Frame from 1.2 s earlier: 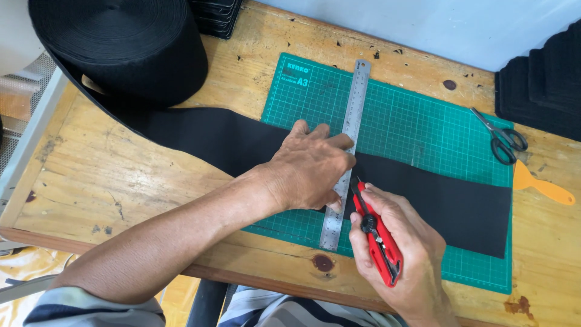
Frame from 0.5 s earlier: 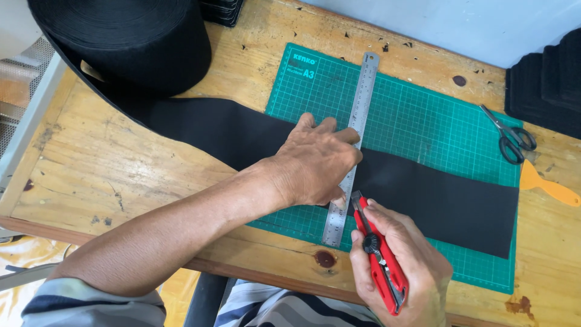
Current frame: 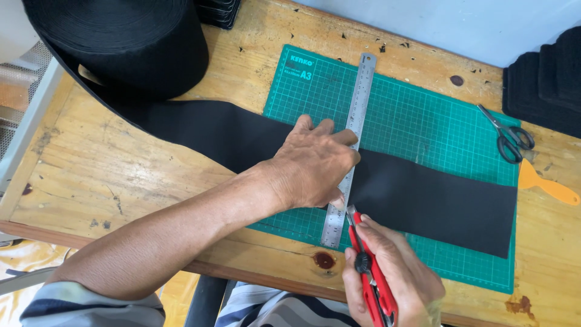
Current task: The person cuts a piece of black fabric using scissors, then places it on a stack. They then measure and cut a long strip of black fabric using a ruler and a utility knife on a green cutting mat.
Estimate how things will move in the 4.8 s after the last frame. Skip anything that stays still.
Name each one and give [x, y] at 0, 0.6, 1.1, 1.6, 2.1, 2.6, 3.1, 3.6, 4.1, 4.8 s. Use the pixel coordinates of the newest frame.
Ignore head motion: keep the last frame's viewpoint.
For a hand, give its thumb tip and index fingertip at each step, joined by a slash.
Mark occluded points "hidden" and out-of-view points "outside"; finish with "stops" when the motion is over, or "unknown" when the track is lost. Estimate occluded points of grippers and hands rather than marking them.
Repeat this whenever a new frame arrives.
red utility knife: [368, 271] [366, 272] [425, 215] [399, 186] [390, 188] [382, 207] [371, 263] [404, 285] [528, 208] [530, 229]
right hand: [354, 244]/[358, 223] [353, 247]/[356, 230] [395, 195]/[402, 177] [380, 169]/[386, 149] [371, 173]/[377, 154] [362, 192]/[370, 170] [353, 242]/[360, 216] [383, 269]/[385, 251] [498, 207]/[513, 207] [495, 223]/[508, 240]

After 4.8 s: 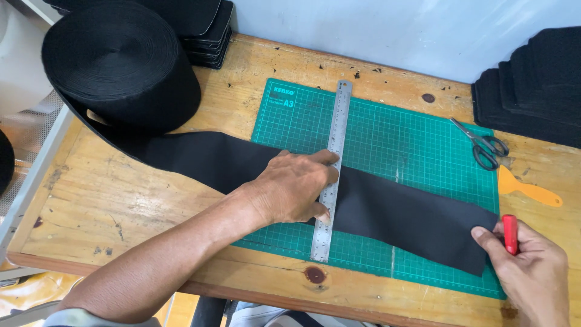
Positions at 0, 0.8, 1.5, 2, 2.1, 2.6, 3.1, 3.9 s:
red utility knife: [510, 233] [512, 215] [514, 195] [524, 190] [535, 197] [389, 197] [373, 197] [356, 231]
long black fabric strip: [413, 220] [414, 207] stops

